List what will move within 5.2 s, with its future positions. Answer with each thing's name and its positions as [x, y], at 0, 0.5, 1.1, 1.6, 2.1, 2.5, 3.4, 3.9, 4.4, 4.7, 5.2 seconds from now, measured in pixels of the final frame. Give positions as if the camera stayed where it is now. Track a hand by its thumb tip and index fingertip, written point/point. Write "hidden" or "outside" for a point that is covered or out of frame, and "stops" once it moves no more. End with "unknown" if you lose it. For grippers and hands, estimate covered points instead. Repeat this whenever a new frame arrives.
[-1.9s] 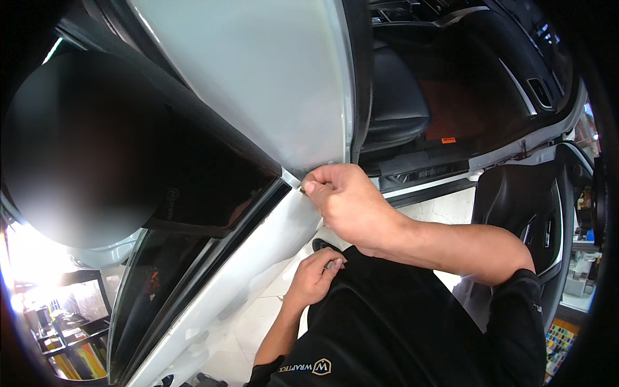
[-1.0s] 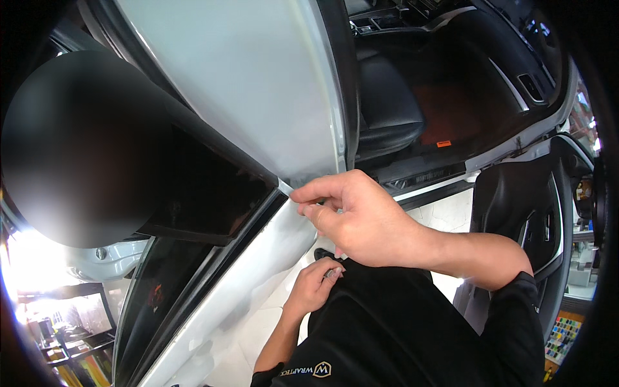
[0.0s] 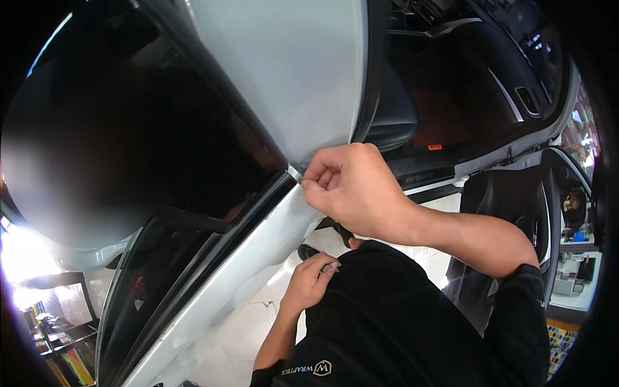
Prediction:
black utility knife: [328, 268] [313, 274] [306, 279] [304, 283] [305, 291] [305, 288] [303, 285] [303, 284] [303, 288] [303, 287] [309, 285]
left hand: [332, 269]/[336, 264] [319, 270]/[322, 271] [313, 275]/[316, 276] [311, 281]/[314, 278] [312, 287]/[315, 285] [312, 285]/[315, 282] [310, 283]/[312, 280] [309, 283]/[312, 280] [310, 286]/[312, 283] stops
right hand: [314, 185]/[315, 190] [317, 184]/[318, 182] [323, 182]/[324, 179] [316, 201]/[316, 190] [309, 185]/[304, 184] [311, 187]/[310, 186] [307, 186]/[306, 185] [309, 182]/[310, 155] [315, 179]/[315, 166] [304, 179]/[305, 165] [306, 181]/[312, 166]

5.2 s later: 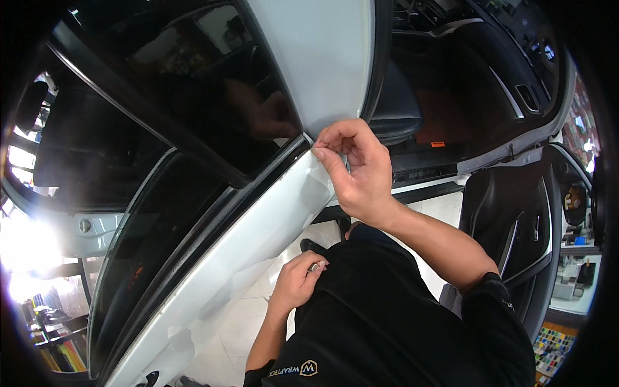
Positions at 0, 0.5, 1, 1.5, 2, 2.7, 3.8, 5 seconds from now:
black utility knife: [315, 267] [302, 275] [309, 290] [317, 250] [351, 219] [393, 160] [358, 170] [347, 163]
small scrap of wrap film: [312, 148] [356, 107] hidden hidden hidden hidden hidden hidden
long black window trim strip: [220, 220] [220, 220] [220, 220] [220, 220] [220, 220] [220, 220] [204, 246] [221, 231]
left hand: [320, 267]/[322, 263] [310, 273]/[311, 271] [323, 278]/[323, 273] [323, 228]/[321, 221] [375, 188]/[352, 184] [298, 170]/[292, 152] [154, 325]/[122, 331] [172, 333]/[150, 319]
right hand: [319, 152]/[325, 137] [368, 103]/[388, 95] [334, 244]/[328, 240] [358, 234]/[351, 226] [375, 227]/[356, 219] [388, 172]/[378, 165] [337, 183]/[321, 158] [305, 173]/[323, 131]

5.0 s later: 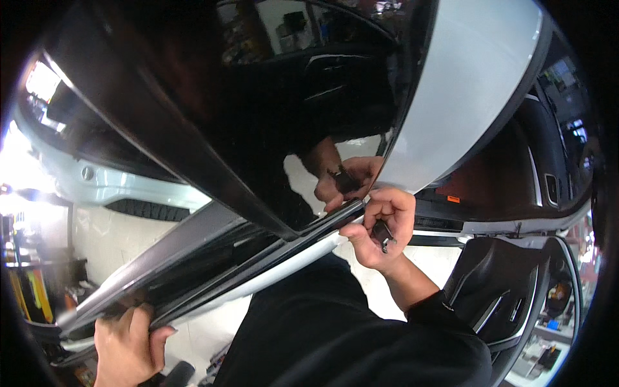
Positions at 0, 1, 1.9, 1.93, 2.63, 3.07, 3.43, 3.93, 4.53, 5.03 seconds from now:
black utility knife: [382, 235] [383, 238] [378, 244] [378, 242] [381, 236] [381, 230] [380, 217] [380, 213] [377, 216] [377, 223]
long black window trim strip: [247, 274] [243, 281] [252, 293] [254, 288] [248, 283] [237, 288] [220, 304] [214, 290] [213, 263] [250, 316]
left hand: [163, 332]/[144, 315] [176, 336]/[156, 335] [234, 326]/[199, 326] [234, 324]/[202, 323] [230, 310]/[188, 307] [172, 319]/[134, 307] [157, 315]/[123, 302] [152, 300]/[124, 288] [142, 302]/[111, 299] [209, 307]/[190, 311]
right hand: [339, 228]/[371, 196] [340, 236]/[365, 207] [333, 240]/[357, 213] [333, 239]/[357, 211] [336, 232]/[363, 201] [332, 220]/[359, 194] [346, 207]/[364, 192] [358, 201]/[362, 196] [356, 211]/[356, 203] [361, 211]/[362, 207]

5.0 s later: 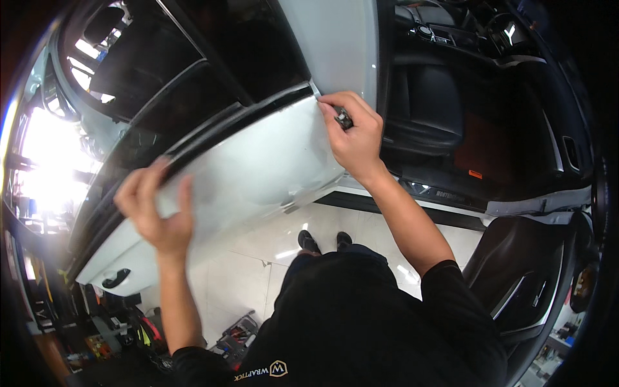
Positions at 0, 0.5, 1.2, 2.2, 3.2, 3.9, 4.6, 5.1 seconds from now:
black utility knife: [343, 119] [355, 131] [364, 127] [361, 132] [366, 133] [369, 130] [322, 145] [322, 124]
left hand: [187, 175]/[168, 159] [288, 121]/[285, 113] [293, 122]/[291, 110] [287, 118]/[284, 109] [269, 126]/[275, 115] [296, 121]/[294, 111] [284, 133]/[281, 127] [299, 140]/[296, 133]
right hand: [325, 107]/[325, 101] [332, 123]/[330, 116] [356, 137]/[349, 125] [354, 142]/[348, 128] [355, 141]/[351, 128] [355, 136]/[351, 128] [314, 155]/[298, 99] [309, 132]/[304, 89]

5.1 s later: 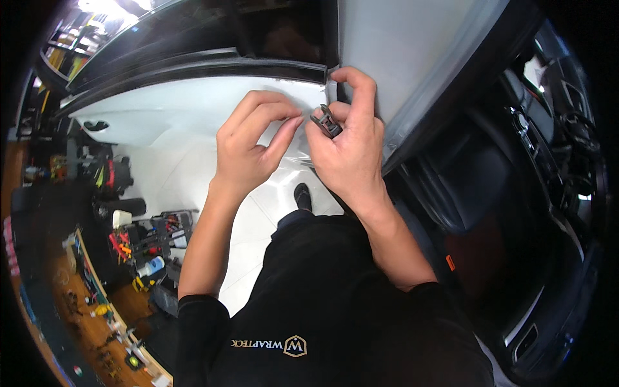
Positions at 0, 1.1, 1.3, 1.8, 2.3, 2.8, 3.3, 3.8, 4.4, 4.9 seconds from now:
black utility knife: [327, 122] [320, 101] [329, 120] [338, 104] [350, 116] [352, 129] [346, 129] [341, 109] [343, 131] [339, 115]
left hand: [295, 119]/[294, 111] [289, 121]/[291, 111] [286, 120]/[288, 110] [285, 128]/[292, 117] [280, 135]/[289, 124] [279, 140]/[289, 127] [279, 146]/[289, 135] [277, 147]/[289, 137] [273, 150]/[285, 140] [273, 151]/[285, 142]
right hand: [310, 119]/[338, 74] [313, 105]/[325, 79] [317, 118]/[334, 87] [322, 107]/[334, 76] [328, 105]/[337, 84] [341, 108]/[345, 78] [337, 108]/[341, 85] [347, 111]/[341, 85] [336, 112]/[336, 86] [349, 123]/[340, 85]

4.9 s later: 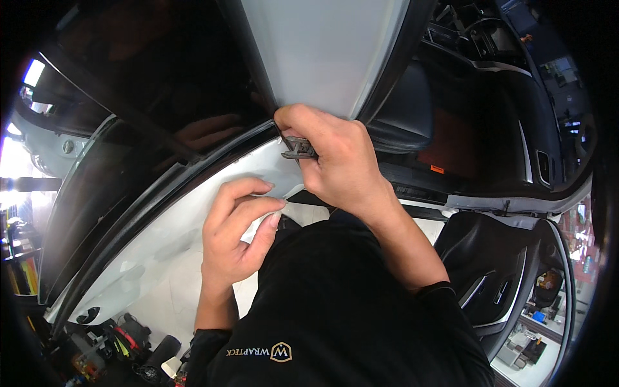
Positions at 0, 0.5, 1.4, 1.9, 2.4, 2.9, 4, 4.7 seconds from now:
black utility knife: [300, 148] [317, 151] [284, 147] [281, 152] [269, 143] [295, 172] [329, 191] [315, 189]
left hand: [272, 219]/[276, 204] [271, 219]/[274, 204] [270, 219]/[273, 205] [272, 213]/[274, 197] [257, 159]/[268, 122] [247, 151]/[249, 137] [231, 157]/[236, 137] [258, 173]/[247, 158]
right hand: [310, 148]/[283, 124] [304, 149]/[285, 114] [290, 148]/[280, 127] [291, 148]/[281, 128] [282, 147]/[273, 122] [286, 164]/[286, 146] [324, 193]/[323, 182] [313, 194]/[306, 182]

